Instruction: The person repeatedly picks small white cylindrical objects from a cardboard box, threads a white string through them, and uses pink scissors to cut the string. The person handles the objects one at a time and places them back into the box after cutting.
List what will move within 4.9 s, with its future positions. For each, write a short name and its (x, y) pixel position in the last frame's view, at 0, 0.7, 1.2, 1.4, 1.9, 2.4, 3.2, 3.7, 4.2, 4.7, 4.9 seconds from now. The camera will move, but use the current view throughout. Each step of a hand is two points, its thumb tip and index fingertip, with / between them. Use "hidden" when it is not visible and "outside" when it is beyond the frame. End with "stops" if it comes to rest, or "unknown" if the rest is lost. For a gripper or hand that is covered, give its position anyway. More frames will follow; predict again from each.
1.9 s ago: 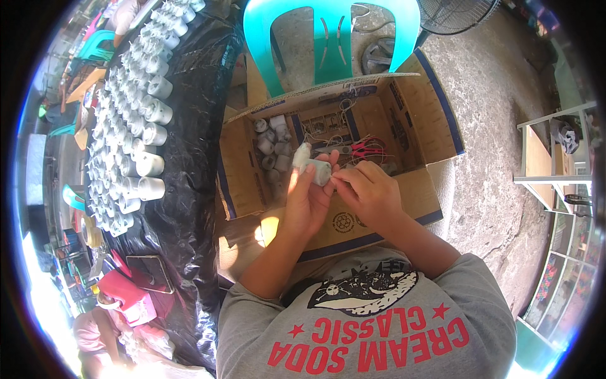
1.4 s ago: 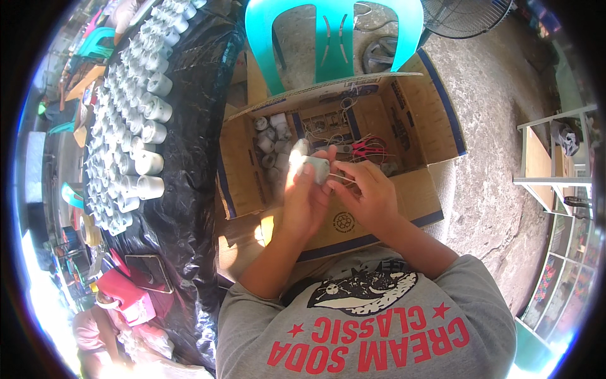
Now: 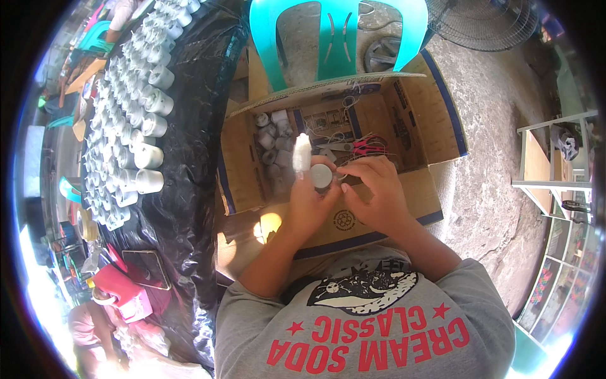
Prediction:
pink-handled scissors: (360, 148) (360, 148) (360, 148) (360, 148) (360, 148) (360, 148) (360, 148) (361, 139) (475, 177) (405, 197) (409, 194)
small white cylinder: (321, 176) (339, 189) (334, 186) (335, 185) (333, 183) (330, 181) (314, 172) (307, 173) (315, 173) (320, 179) (323, 176)
left hand: (337, 180)/(331, 161) (351, 195)/(344, 161) (348, 190)/(339, 167) (348, 191)/(340, 171) (345, 193)/(331, 150) (326, 178)/(322, 139) (301, 164)/(302, 136) (294, 162)/(304, 137) (339, 176)/(325, 163) (340, 176)/(328, 171) (342, 175)/(331, 172)
right hand: (344, 188)/(344, 175) (343, 186)/(343, 181) (344, 188)/(337, 178) (343, 190)/(338, 180) (343, 190)/(345, 184) (346, 181)/(345, 169) (352, 167)/(348, 161) (380, 134)/(379, 131) (476, 162)/(472, 152) (404, 207)/(416, 183) (409, 206)/(418, 190)

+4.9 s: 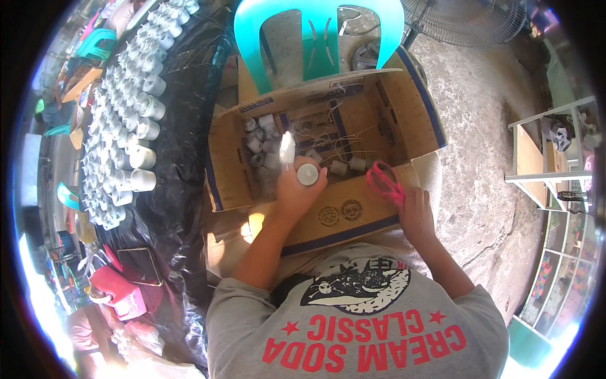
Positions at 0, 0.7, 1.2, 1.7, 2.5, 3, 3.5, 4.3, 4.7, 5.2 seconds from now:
pink-handled scissors: (390, 188) (369, 165) (312, 188) (374, 241) (365, 228) (419, 248) (354, 225) (375, 217) (344, 211) (342, 208)
small white cylinder: (307, 174) (305, 180) (306, 189) (313, 189) (321, 194) (319, 195) (296, 177) (276, 165) (274, 169) (278, 171)
left hand: (325, 172)/(314, 170) (320, 176)/(310, 171) (320, 176)/(312, 178) (327, 183)/(319, 183) (333, 184)/(322, 183) (333, 190)/(321, 167) (313, 171)/(308, 168) (264, 154)/(285, 147) (266, 159)/(284, 152) (266, 161)/(289, 149)
right hand: (395, 201)/(404, 185) (353, 193)/(350, 185) (339, 212)/(343, 207) (350, 221)/(352, 219) (372, 224)/(382, 221) (372, 217)/(379, 215) (364, 226)/(356, 207) (368, 240)/(363, 201) (340, 233)/(321, 207) (344, 228)/(323, 206)

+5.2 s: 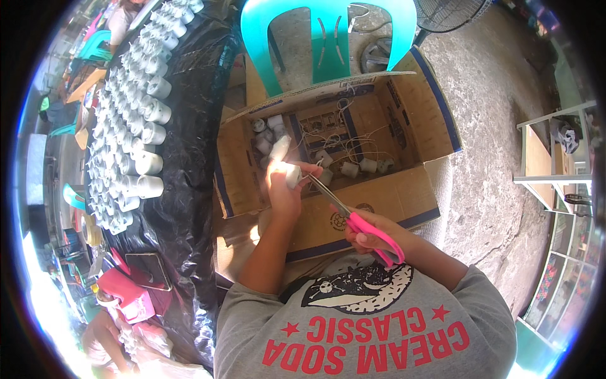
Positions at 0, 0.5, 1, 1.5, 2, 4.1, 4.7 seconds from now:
pink-handled scissors: (359, 224) (360, 221) (361, 223) (373, 242) (371, 237) (352, 211) (356, 211)
small white cylinder: (289, 174) (290, 175) (295, 175) (334, 223) (180, 230) (165, 227) (165, 227)
white string: (305, 177) (306, 177) (310, 175) (333, 188) (359, 202) (344, 190) (349, 188)
left hand: (276, 164)/(300, 152) (279, 164)/(291, 144) (284, 163)/(294, 144) (345, 222)/(346, 178) (182, 225)/(156, 206) (318, 177)/(323, 160) (328, 175)/(330, 157)
right hand: (357, 236)/(334, 211) (357, 242)/(337, 207) (354, 236)/(337, 218) (377, 235)/(360, 209) (367, 234)/(360, 219) (349, 198)/(353, 189) (352, 198)/(354, 187)

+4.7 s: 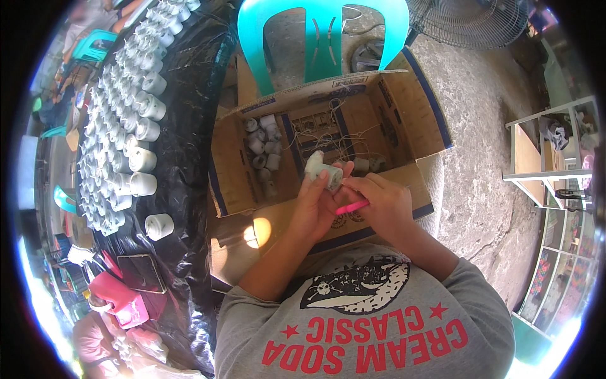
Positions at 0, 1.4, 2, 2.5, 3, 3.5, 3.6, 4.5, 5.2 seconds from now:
small white cylinder: (329, 177) (323, 180) (325, 180) (329, 180) (329, 176) (330, 171) (329, 170) (333, 169) (330, 162)

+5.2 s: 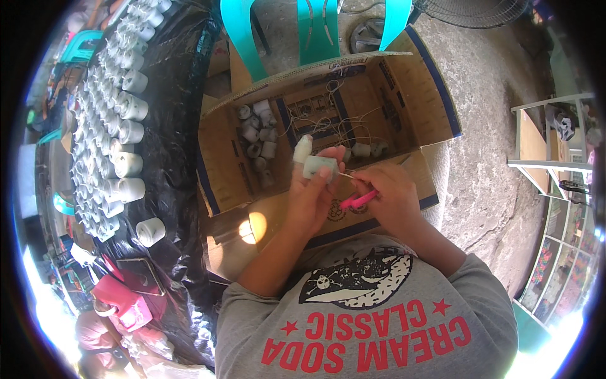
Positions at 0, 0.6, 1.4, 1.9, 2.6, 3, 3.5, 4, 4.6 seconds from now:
pink-handled scissors: (360, 200) (362, 196) (367, 206) (449, 254) (510, 286) (500, 272) (390, 206) (373, 211) (368, 204)
small white cylinder: (320, 169) (334, 180) (352, 188) (354, 179) (396, 144) stops
small white cylinder: hidden hidden hidden hidden hidden (294, 139) (336, 173) (356, 194) (339, 170)
white string: (346, 175) (356, 173) (382, 195) (404, 214) (453, 183) (416, 185) (378, 186) (407, 166) (404, 164)
left hand: (327, 168)/(310, 139) (351, 186)/(316, 141) (354, 199)/(348, 163) (355, 190)/(356, 162) (267, 139)/(268, 132) (293, 140)/(284, 121) (320, 171)/(322, 135) (348, 186)/(362, 165) (321, 165)/(338, 148)
right hand: (359, 185)/(359, 177) (358, 185)/(360, 165) (361, 195)/(355, 179) (450, 246)/(465, 244) (554, 281)/(549, 281) (515, 250)/(519, 246) (390, 195)/(388, 184) (369, 193)/(374, 186) (367, 196)/(363, 183)

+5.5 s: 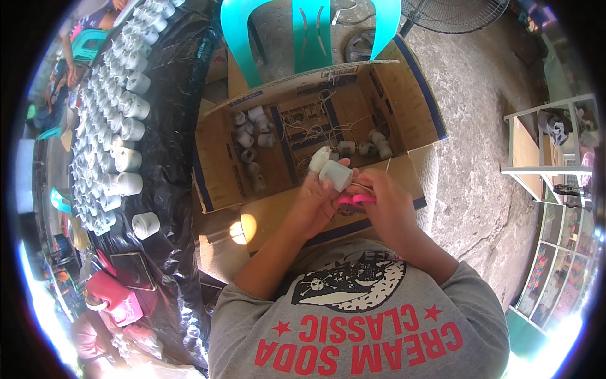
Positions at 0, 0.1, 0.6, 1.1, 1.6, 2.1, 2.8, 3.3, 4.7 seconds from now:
pink-handled scissors: (357, 199) (356, 206) (367, 200) (364, 200) (361, 209) (362, 204) (370, 206) (364, 206) (479, 254)
small white cylinder: (336, 175) (334, 173) (333, 173) (336, 175) (337, 175) (337, 178) (337, 179) (344, 184) (408, 165)
white string: (362, 187) (360, 186) (360, 183) (357, 183) (361, 188) (358, 187) (359, 186) (384, 171) (433, 196)
left hand: (327, 178)/(329, 152) (324, 175)/(328, 151) (323, 174)/(329, 151) (327, 177)/(330, 152) (329, 177)/(334, 154) (335, 183)/(332, 154) (341, 189)/(327, 151) (351, 199)/(328, 151) (266, 141)/(268, 132)
right hand: (356, 198)/(363, 176) (357, 198)/(361, 174) (371, 194)/(364, 177) (362, 194)/(363, 181) (357, 197)/(361, 181) (361, 197)/(361, 185) (368, 194)/(371, 187) (363, 203)/(364, 188) (487, 255)/(492, 253)

